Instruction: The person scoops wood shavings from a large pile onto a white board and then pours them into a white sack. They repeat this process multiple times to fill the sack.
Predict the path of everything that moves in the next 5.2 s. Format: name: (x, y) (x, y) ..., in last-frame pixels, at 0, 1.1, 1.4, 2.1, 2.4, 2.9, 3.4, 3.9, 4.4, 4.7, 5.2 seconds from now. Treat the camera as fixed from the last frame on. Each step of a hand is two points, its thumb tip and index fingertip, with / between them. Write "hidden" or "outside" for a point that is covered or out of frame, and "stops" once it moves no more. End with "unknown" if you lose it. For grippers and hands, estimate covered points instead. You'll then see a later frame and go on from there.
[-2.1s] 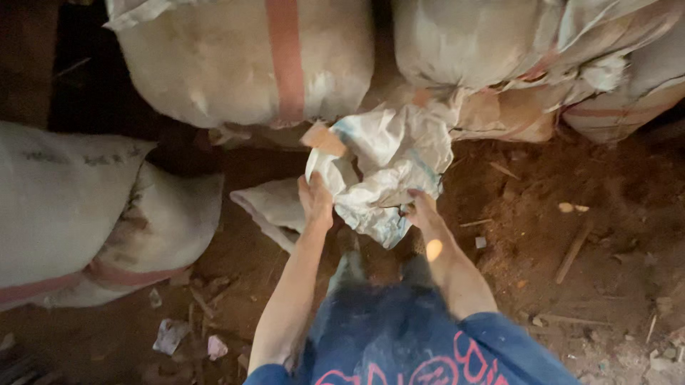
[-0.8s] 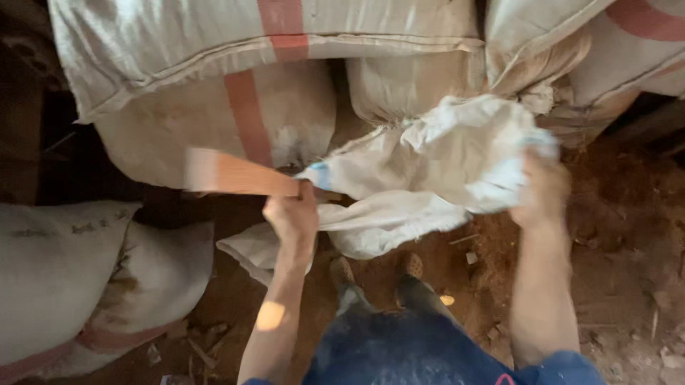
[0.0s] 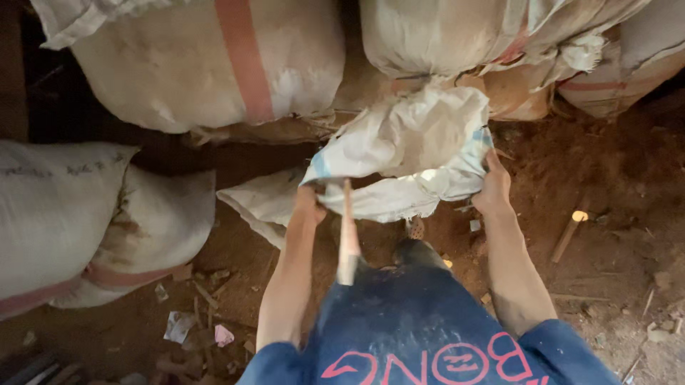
white sack with blue stripes: (405, 160) (378, 177) (366, 179) (353, 171) (354, 165) (365, 151) (368, 153) (370, 145) (372, 161) stops
reddish wooden stick: (349, 230) (320, 64) (316, 82) (347, 61) (314, 67) stops
left hand: (316, 180)/(321, 176) (317, 191)/(320, 185) (310, 193)/(306, 182) (291, 187)/(295, 176) (300, 196)/(292, 195) (307, 187)/(322, 175) (321, 199)/(313, 191) (350, 189)/(358, 185) (316, 270)/(314, 269) (299, 265)/(296, 260) (371, 324)/(369, 317)
right hand: (492, 145)/(478, 143) (261, 41)/(295, 62) outside/(290, 26) (326, 55)/(343, 74) (316, 53)/(351, 15) (423, 162)/(409, 155) (446, 150)/(415, 150) (461, 146)/(443, 152) (410, 216)/(405, 218) (365, 273)/(360, 277) outside

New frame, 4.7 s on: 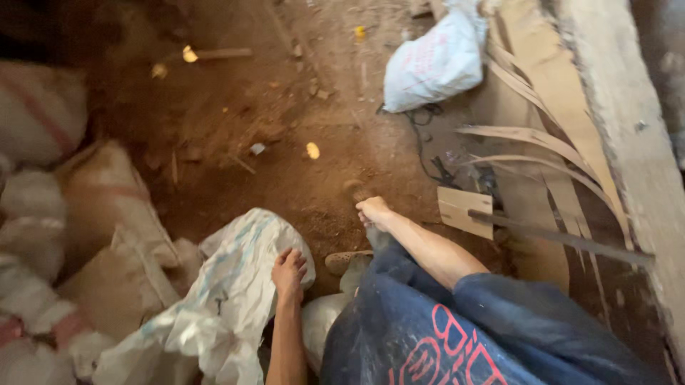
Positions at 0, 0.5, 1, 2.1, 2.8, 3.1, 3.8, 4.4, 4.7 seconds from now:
white board shovel with wooden handle: (471, 214) (471, 214) (471, 214) (473, 144) (474, 92) (487, 110) (471, 101) (453, 106) (447, 103)
left hand: (296, 251)/(295, 249) (403, 230)/(401, 226) (497, 292)/(497, 280) (487, 242)/(475, 236) (471, 184)/(461, 181) (486, 159)/(477, 159) (469, 162)/(458, 168) (461, 134)/(453, 139) (445, 126)/(439, 129)
right hand: (356, 201)/(357, 208) (474, 278)/(470, 278) (507, 316)/(507, 316) (495, 292)/(506, 282) (503, 181)/(508, 169) (531, 208)/(534, 195) (503, 188)/(507, 179) (464, 156)/(469, 156) (455, 146)/(461, 145)

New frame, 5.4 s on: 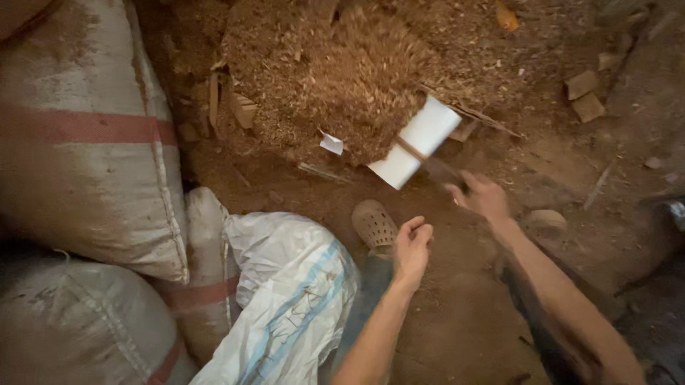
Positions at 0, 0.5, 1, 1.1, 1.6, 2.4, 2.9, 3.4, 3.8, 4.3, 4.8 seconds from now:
white sack with blue stripes: (284, 299) (284, 299) (284, 299) (284, 299) (284, 299) outside outside outside (261, 372) (231, 379) (315, 274)
white board shovel with wooden handle: (412, 142) (315, 67) (297, 71) (288, 82) (221, 370) outside outside outside outside (485, 281) (599, 33)
scoop of wood shavings: (348, 80) (275, 46) (261, 49) (252, 64) outside outside outside hidden hidden hidden hidden
left hand: (425, 225)/(422, 218) (344, 204)/(343, 199) (347, 236)/(347, 228) (350, 261)/(349, 251) outside outside outside outside outside outside (592, 200)/(560, 179)
right hand: (445, 186)/(458, 168) (347, 103)/(360, 102) (351, 114)/(358, 106) (359, 128)/(364, 118) outside/(372, 372) outside outside outside outside outside (671, 117)/(682, 121)

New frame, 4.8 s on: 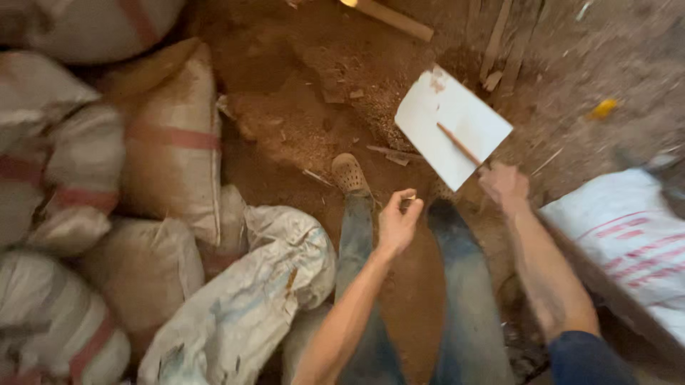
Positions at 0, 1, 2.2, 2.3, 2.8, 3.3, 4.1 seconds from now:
white sack with blue stripes: (241, 305) (241, 305) (241, 305) (241, 305) (241, 305) (241, 305) (234, 382)
white board shovel with wooden handle: (452, 127) (336, 67) (266, 26) (266, 22) (253, 19) (241, 109) (195, 365)
scoop of wood shavings: hidden (266, 40) (248, 16) (247, 14) (234, 11) (201, 122) outside
left hand: (418, 201)/(412, 193) (366, 151)/(365, 149) (307, 134)/(303, 132) (303, 133)/(299, 130) (327, 137)/(322, 133) (335, 283)/(324, 281) outside
right hand: (481, 171)/(492, 173) (364, 99)/(371, 100) (293, 51)/(302, 54) (294, 50)/(301, 51) (297, 47)/(296, 37) (317, 126)/(320, 107) (219, 354)/(223, 339)

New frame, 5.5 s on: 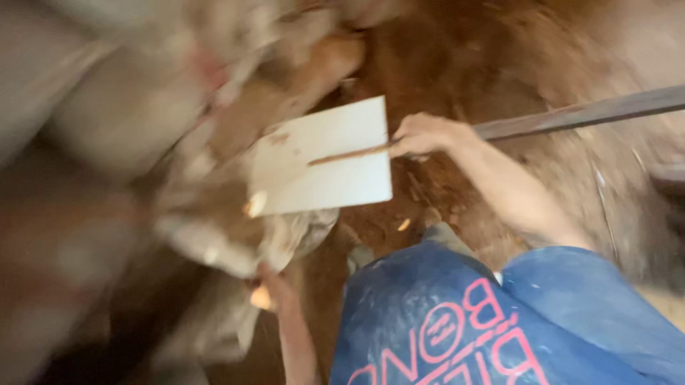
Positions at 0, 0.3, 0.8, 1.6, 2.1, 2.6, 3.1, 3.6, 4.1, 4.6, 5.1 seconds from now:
white sack with blue stripes: (246, 225) (293, 175) (240, 205) stops
white board shovel with wooden handle: (321, 158) (471, 120) (536, 148) (494, 147) (502, 124) (505, 116) (490, 107) (495, 104) (521, 94) (560, 55) (497, 56)
scoop of wood shavings: hidden hidden hidden (543, 67) (543, 67) (546, 80) (532, 79) (537, 74) (566, 65) (598, 28) (511, 36)
left hand: (262, 264)/(254, 267) (350, 192)/(333, 191) (569, 177)/(562, 171) (519, 145)/(514, 142) (513, 141)/(507, 137) (517, 134)/(512, 131) (517, 131)/(509, 129) (512, 132)/(503, 130) (492, 125)/(485, 121) (420, 175)/(405, 178) (420, 227)/(403, 230)
right hand: (388, 155)/(410, 160) (510, 162)/(507, 167) (541, 175)/(536, 183) (492, 166)/(492, 170) (498, 133)/(496, 135) (503, 122)/(498, 125) (488, 122)/(483, 132) (492, 129)/(494, 132) (513, 130)/(513, 136) (569, 107)/(567, 115) (535, 109)/(534, 106)

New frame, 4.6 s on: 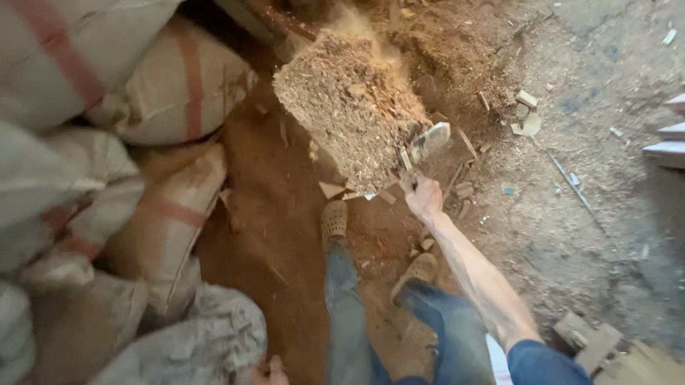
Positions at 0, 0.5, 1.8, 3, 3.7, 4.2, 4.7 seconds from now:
white sack with blue stripes: (193, 342) (193, 342) outside outside outside outside outside
white board shovel with wooden handle: (359, 123) (226, 241) outside outside outside outside outside
scoop of wood shavings: (351, 107) (186, 259) outside outside outside hidden hidden
left hand: (271, 351)/(259, 358) outside outside outside outside outside outside
right hand: (404, 179)/(412, 182) (307, 278)/(311, 264) (188, 382)/(193, 364) (190, 375)/(194, 358) outside outside outside

